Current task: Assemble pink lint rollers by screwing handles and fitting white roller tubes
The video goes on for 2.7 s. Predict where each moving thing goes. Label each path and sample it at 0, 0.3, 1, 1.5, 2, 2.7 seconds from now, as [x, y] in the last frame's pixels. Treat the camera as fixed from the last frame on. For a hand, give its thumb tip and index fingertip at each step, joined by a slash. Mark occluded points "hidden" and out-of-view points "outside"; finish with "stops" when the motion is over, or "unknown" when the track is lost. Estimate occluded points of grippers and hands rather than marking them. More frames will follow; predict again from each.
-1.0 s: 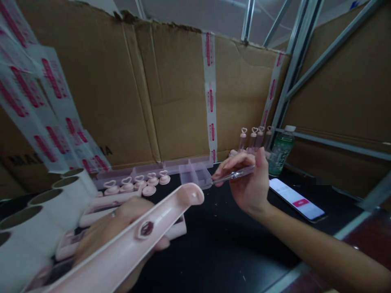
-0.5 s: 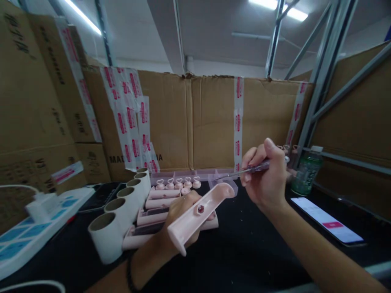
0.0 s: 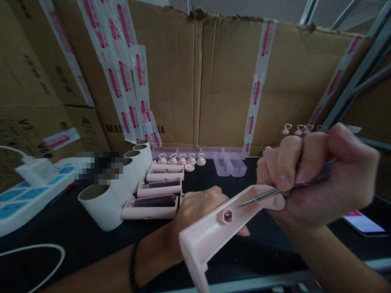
pink lint roller frame: [225, 221] [231, 235] [233, 235] stops
small screwdriver: [282, 189] [281, 195] [280, 198] stops
left hand: [245, 238]/[231, 220] [270, 243]/[245, 239] [272, 249]/[243, 240] [267, 248]/[237, 233] [268, 253]/[236, 234] [257, 248]/[241, 235]
right hand: [325, 126]/[316, 187] [293, 90]/[323, 193] [307, 121]/[332, 207] [290, 137]/[316, 198] [290, 141]/[316, 197] [289, 124]/[315, 195]

